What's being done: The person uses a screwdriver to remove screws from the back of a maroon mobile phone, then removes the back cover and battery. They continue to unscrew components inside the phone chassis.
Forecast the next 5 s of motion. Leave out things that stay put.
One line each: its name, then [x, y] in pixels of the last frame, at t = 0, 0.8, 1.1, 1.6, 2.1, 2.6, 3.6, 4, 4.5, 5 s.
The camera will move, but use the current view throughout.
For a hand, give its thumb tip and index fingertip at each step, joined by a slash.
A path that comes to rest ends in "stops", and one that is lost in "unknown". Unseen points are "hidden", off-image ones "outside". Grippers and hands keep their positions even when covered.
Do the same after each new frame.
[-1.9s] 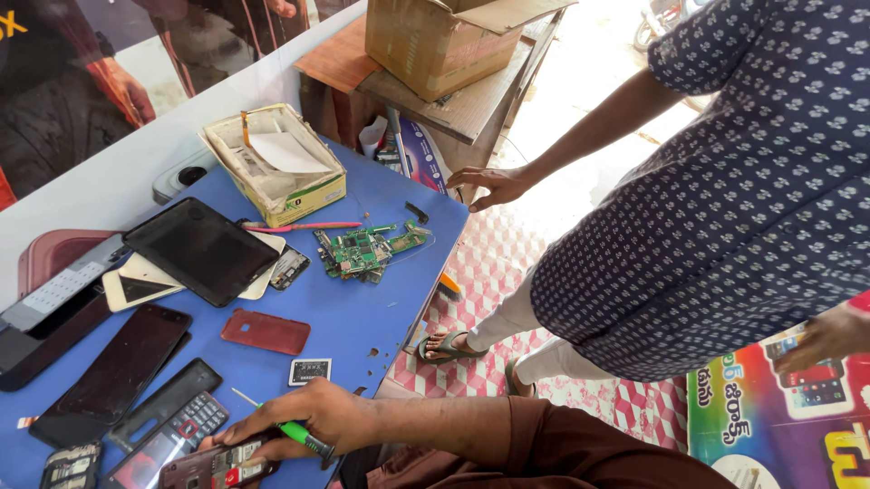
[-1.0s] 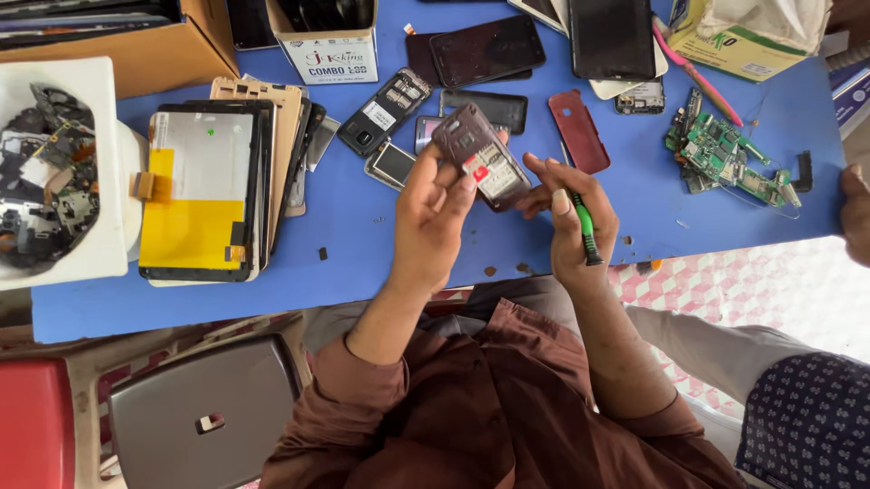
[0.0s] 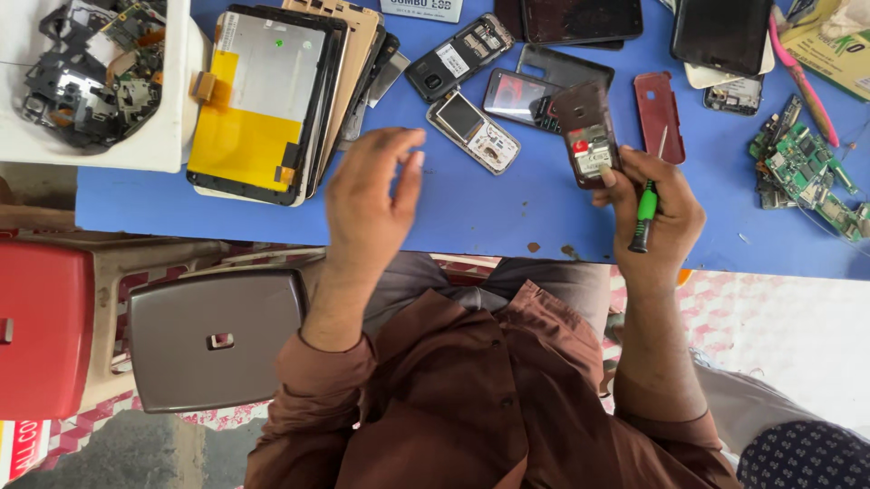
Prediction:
maroon keypad phone with open back: [589, 133] [589, 178] [597, 175] [588, 181] [588, 181] [590, 171] [593, 169] [586, 165] [578, 164] [564, 165]
green and black screwdriver: [648, 198] [658, 203] [668, 209] [691, 223] [671, 230] [640, 210] [656, 206] [635, 217] [632, 220] [652, 218]
black and red keypad phone: [537, 105] [531, 106] [542, 102] [551, 78] [556, 66] stops
left hand: [423, 156]/[424, 133] [508, 135]/[517, 78] [516, 126]/[531, 73] [519, 109]/[536, 38] [527, 91]/[527, 28] [570, 197]/[563, 165] [571, 169]/[563, 128] [594, 184]/[574, 113] [579, 182]/[570, 116] [552, 154]/[568, 114]
right hand: [613, 172]/[628, 156] [625, 186]/[642, 165] [631, 196]/[654, 168] [651, 208]/[676, 179] [626, 213]/[653, 187] [591, 200]/[621, 176] [628, 181]/[610, 178] [590, 202]/[611, 189] [575, 214]/[604, 188] [623, 196]/[621, 179]

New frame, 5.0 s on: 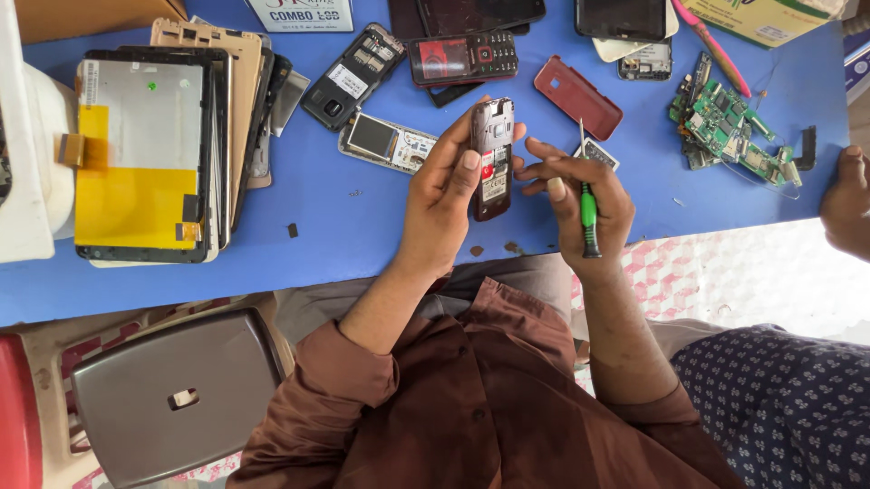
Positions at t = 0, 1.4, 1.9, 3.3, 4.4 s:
maroon keypad phone with open back: [492, 159] [485, 151] [484, 152] [488, 168] [513, 169]
green and black screwdriver: [587, 197] [567, 216] [653, 188] [649, 113] [616, 182]
left hand: [474, 154]/[485, 106] [469, 154]/[446, 96] [462, 154]/[446, 100] [472, 167]/[461, 116] [502, 171]/[483, 121]
right hand: [555, 181]/[552, 163] [509, 217]/[533, 185] [686, 199]/[631, 150] [641, 129]/[658, 102] [582, 181]/[702, 149]

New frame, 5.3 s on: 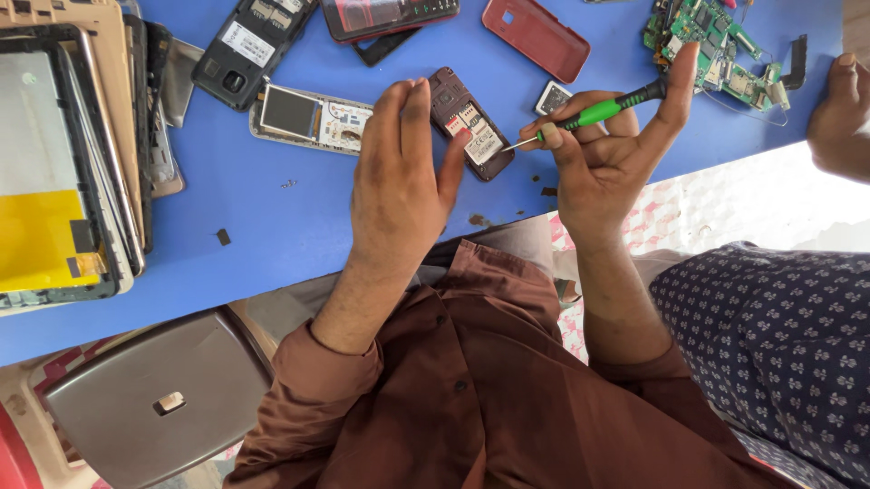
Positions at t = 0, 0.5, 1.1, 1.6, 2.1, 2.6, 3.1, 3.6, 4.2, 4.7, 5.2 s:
green and black screwdriver: [591, 115] [605, 121] [595, 138] [576, 144] [557, 147] [558, 144] [548, 152] [552, 153] [556, 142] [547, 145] [544, 144]
left hand: [471, 138]/[423, 80] [504, 185]/[468, 92] [495, 186]/[466, 101] [493, 184]/[476, 115] [497, 181]/[478, 116] [496, 181]/[480, 119] [493, 180]/[479, 120] [492, 186]/[480, 124] [494, 187]/[479, 125] [492, 186]/[476, 123] [500, 190]/[476, 125]
right hand: [553, 121]/[690, 65] [576, 128]/[710, 81] [565, 144]/[686, 99] [541, 155]/[652, 108] [517, 153]/[600, 109] [527, 145]/[594, 106] [527, 161]/[572, 122] [527, 165]/[579, 123] [520, 149]/[581, 102] [530, 143]/[573, 107] [515, 166]/[570, 110]

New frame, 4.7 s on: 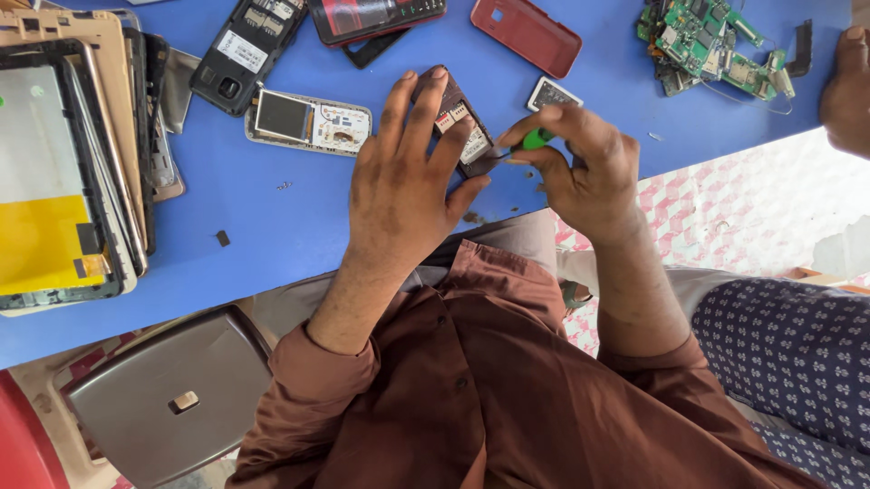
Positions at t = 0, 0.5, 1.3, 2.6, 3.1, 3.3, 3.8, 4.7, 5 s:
green and black screwdriver: [531, 140] [529, 139] [535, 143] [540, 130] [524, 135] [519, 141] [523, 137] [571, 116] [575, 116]
right hand: [516, 139]/[552, 101] [503, 162]/[551, 104] [491, 157]/[540, 112] [519, 139]/[563, 91] [495, 148]/[521, 100] [506, 148]/[526, 117] [504, 151]/[533, 106] [551, 124]/[619, 65] [557, 126]/[636, 66]

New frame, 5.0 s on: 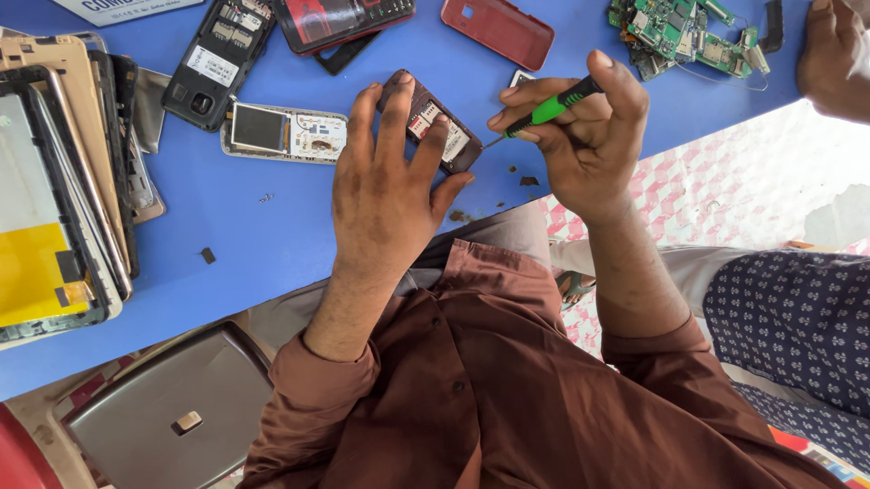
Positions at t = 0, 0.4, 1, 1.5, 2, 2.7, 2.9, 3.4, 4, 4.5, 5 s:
green and black screwdriver: [544, 113] [533, 118] [524, 125] [516, 131] [505, 137] [508, 130] [512, 133] [541, 123] [556, 149] [553, 164] [548, 182]
right hand: [529, 123]/[596, 59] [520, 123]/[575, 69] [512, 130]/[556, 82] [492, 143]/[540, 93] [475, 150]/[514, 106] [480, 144]/[525, 93] [501, 131]/[532, 91] [526, 128]/[592, 77] [541, 149]/[612, 128] [533, 159]/[605, 152] [525, 183]/[592, 176]

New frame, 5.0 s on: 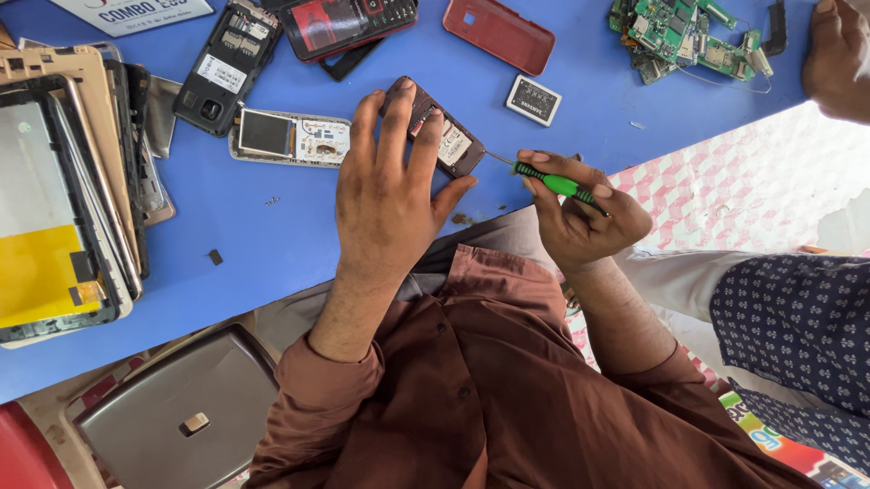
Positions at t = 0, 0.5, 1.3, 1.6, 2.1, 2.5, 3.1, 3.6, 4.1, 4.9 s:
green and black screwdriver: [552, 181] [548, 186] [556, 176] [563, 155] [543, 162] [543, 157] [547, 160] [546, 160] [546, 159] [556, 123]
left hand: [475, 184]/[436, 119] [479, 182]/[428, 118] [483, 177]/[470, 105] [476, 174]/[471, 115] [474, 171]/[470, 113] [474, 173]/[471, 116] [475, 175]/[470, 118] [475, 175]/[470, 120] [474, 175]/[468, 118] [477, 179]/[453, 110]
right hand: [529, 182]/[595, 173] [526, 186]/[582, 185] [545, 174]/[577, 173] [555, 154]/[582, 152] [518, 165]/[515, 141] [519, 154]/[508, 136] [522, 154]/[512, 139] [519, 156]/[510, 141] [518, 154]/[510, 141] [558, 133]/[550, 109]

